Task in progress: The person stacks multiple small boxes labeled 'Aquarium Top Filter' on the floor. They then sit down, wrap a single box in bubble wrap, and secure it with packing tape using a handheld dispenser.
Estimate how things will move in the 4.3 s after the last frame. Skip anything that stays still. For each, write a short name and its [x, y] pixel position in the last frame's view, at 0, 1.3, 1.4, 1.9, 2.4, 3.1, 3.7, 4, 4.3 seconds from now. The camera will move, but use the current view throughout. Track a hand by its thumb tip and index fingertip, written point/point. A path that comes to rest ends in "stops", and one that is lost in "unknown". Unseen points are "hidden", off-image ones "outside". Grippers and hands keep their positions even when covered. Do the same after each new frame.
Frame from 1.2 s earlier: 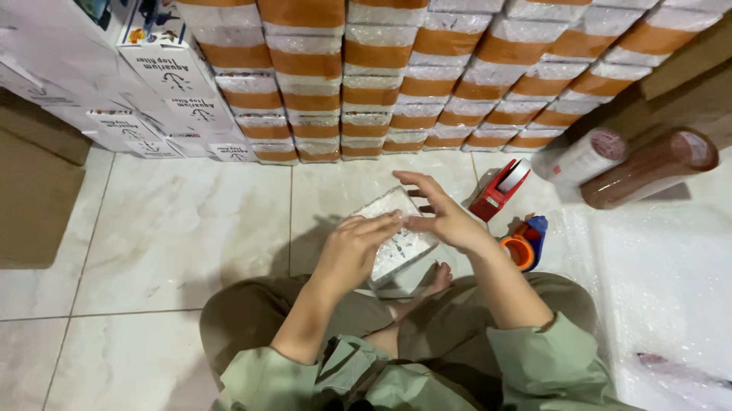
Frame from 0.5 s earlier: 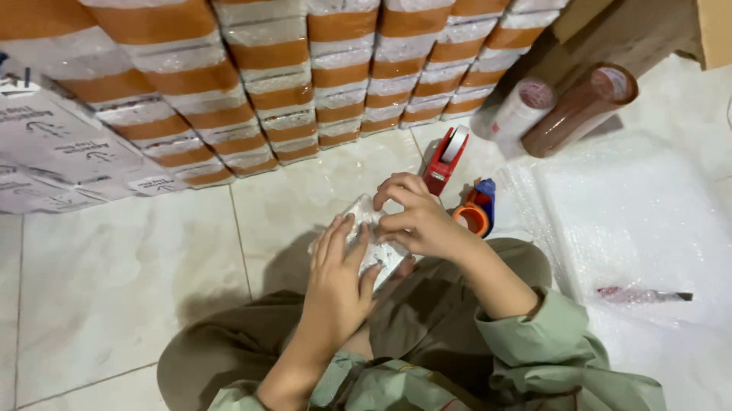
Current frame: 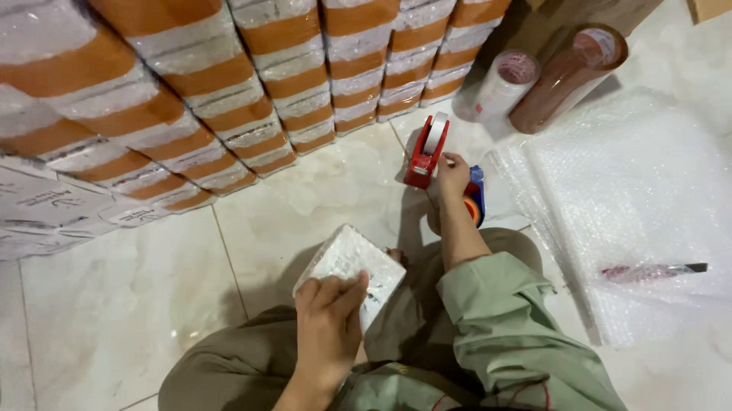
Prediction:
bubble-wrapped white box: [352, 274] [338, 276] [330, 282] [296, 292] [330, 294] [261, 268] [236, 253] [246, 262] [233, 255]
blue and orange handheld tape dispenser: [472, 199] [472, 199] [472, 199] [465, 199] [461, 221] [334, 282] [325, 271] [338, 274] [341, 269]
left hand: [357, 289]/[372, 277] [339, 304]/[355, 315] [332, 305]/[343, 316] [289, 298]/[278, 288] [333, 285]/[328, 272] [295, 296]/[272, 239] [205, 248]/[174, 208] [262, 261]/[239, 232] [336, 284]/[330, 237]
right hand: [436, 154]/[437, 154] [350, 284]/[393, 282] [353, 298]/[394, 285] [466, 207]/[487, 205] [463, 240]/[476, 185] [349, 312]/[318, 252] [344, 293]/[319, 260] [357, 297]/[332, 268] [362, 289]/[333, 260]

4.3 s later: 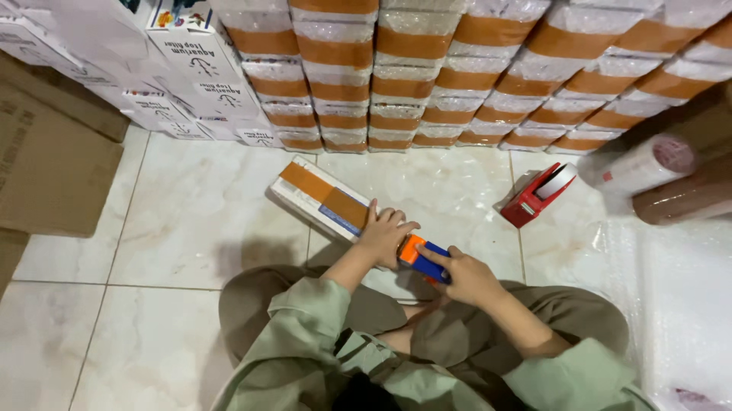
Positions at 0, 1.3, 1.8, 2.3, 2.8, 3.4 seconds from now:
bubble-wrapped white box: [329, 205] [280, 224] [290, 225] [343, 250] [312, 240] [308, 249]
blue and orange handheld tape dispenser: [426, 260] [338, 265] [397, 286] [424, 314] [363, 288] [494, 258]
left hand: [406, 273]/[416, 229] [239, 199]/[250, 184] [367, 284]/[384, 248] [324, 254]/[343, 216] [362, 233]/[362, 210] [328, 252]/[326, 207]
right hand: [438, 287]/[421, 249] [359, 287]/[345, 252] [412, 306]/[398, 261] [438, 333]/[423, 274] [398, 315]/[369, 263] [491, 256]/[485, 224]

